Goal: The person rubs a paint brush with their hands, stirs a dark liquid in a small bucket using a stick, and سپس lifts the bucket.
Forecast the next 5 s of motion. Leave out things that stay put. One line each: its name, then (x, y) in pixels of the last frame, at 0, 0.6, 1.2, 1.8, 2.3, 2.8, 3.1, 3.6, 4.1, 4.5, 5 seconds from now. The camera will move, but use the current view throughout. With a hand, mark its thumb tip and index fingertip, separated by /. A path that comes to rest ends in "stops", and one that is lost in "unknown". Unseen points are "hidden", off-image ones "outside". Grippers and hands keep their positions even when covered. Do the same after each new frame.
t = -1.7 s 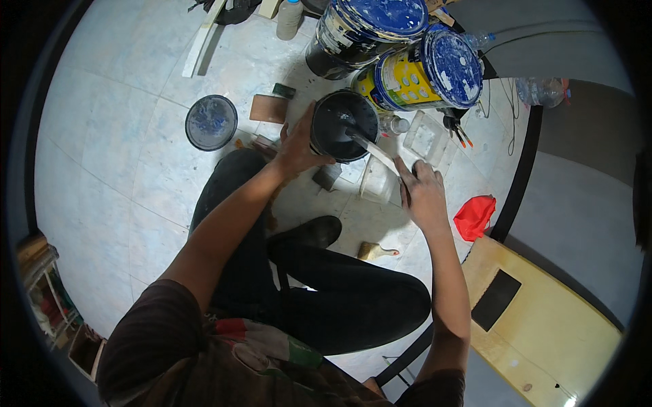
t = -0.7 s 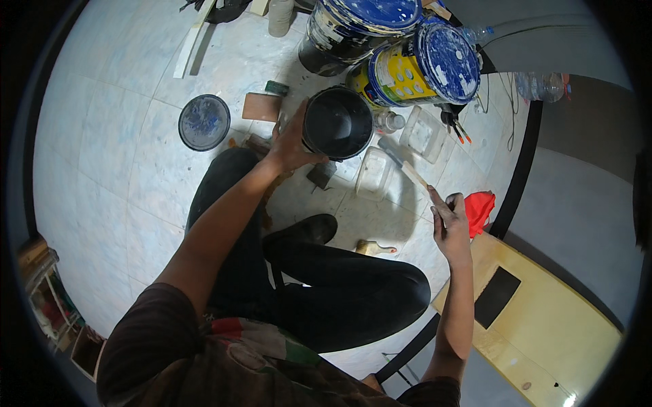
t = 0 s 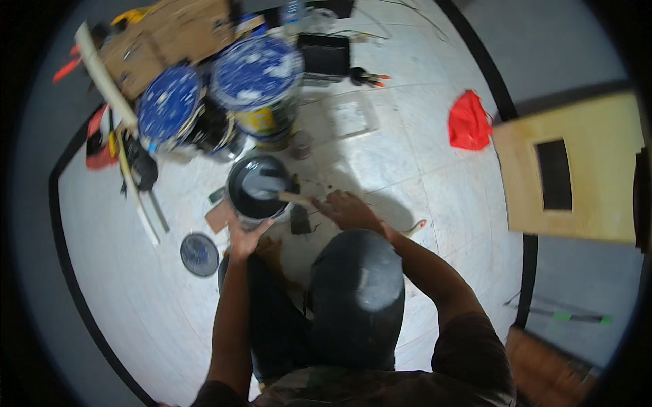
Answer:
small open paint bucket with yellow label: (259, 189) (260, 183) (261, 187) (261, 187) (261, 187) (261, 187) (261, 187) (261, 187) (261, 187) (261, 191) (258, 203)
paint-tipped wooden stirring stick: (285, 195) (363, 167) (577, 224) (344, 194) (357, 154) (359, 125) stops
left hand: (269, 220)/(246, 197) (251, 212)/(214, 193) (232, 237)/(195, 222) (234, 245)/(205, 237) (236, 243)/(209, 238) (236, 244)/(211, 238) (232, 243)/(207, 238) (242, 246)/(222, 237) (231, 239)/(222, 233) (218, 176)/(239, 176) (206, 184)/(236, 181)
right hand: (328, 215)/(314, 195) (366, 203)/(377, 179) (531, 255)/(547, 238) (361, 229)/(363, 212) (369, 189)/(372, 174) (369, 136)/(375, 129) (374, 162)/(388, 153) (388, 247)/(398, 231) (319, 199)/(320, 182) (291, 230)/(299, 177) (270, 239)/(297, 185)

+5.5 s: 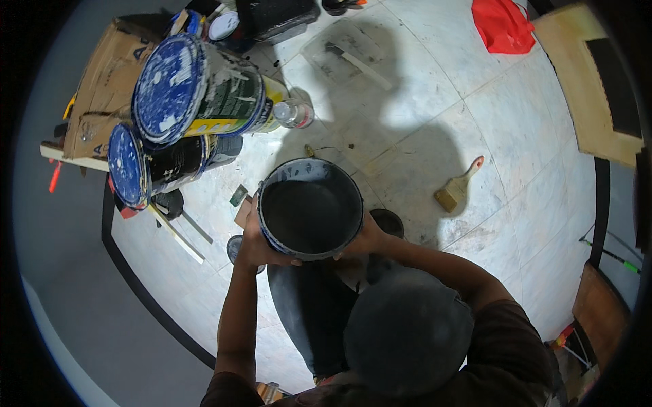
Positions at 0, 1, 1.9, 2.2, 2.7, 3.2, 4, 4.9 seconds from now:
small open paint bucket with yellow label: (310, 210) (329, 191) (332, 184) (335, 184) (339, 180) (336, 184) stops
left hand: (300, 259)/(275, 194) (323, 218)/(315, 154) (327, 200)/(324, 145) (332, 195)/(330, 143) (333, 190)/(330, 140) (336, 190)/(334, 142) (330, 188)/(326, 140) (331, 195)/(331, 143)
right hand: (335, 259)/(330, 206) (339, 229)/(349, 185) (347, 213)/(353, 176) (353, 210)/(355, 174) unknown

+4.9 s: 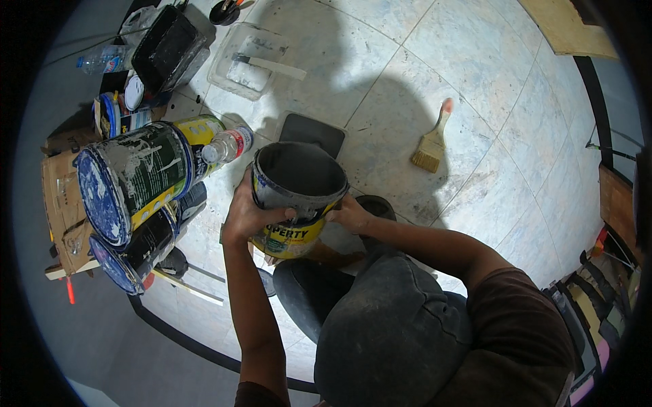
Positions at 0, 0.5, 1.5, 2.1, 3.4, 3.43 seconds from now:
small open paint bucket with yellow label: (296, 196) (294, 199) (281, 228) (250, 258) (235, 219) (235, 219)
left hand: (291, 215)/(271, 161) (282, 250)/(258, 177) (245, 239)/(255, 221) (207, 289)/(218, 254) (220, 269)/(227, 242) (223, 271)/(229, 245)
right hand: (321, 219)/(319, 178) (318, 243)/(323, 179) (316, 269)/(320, 190) (303, 287)/(268, 233) (264, 187)/(264, 164) (272, 180)/(273, 160)

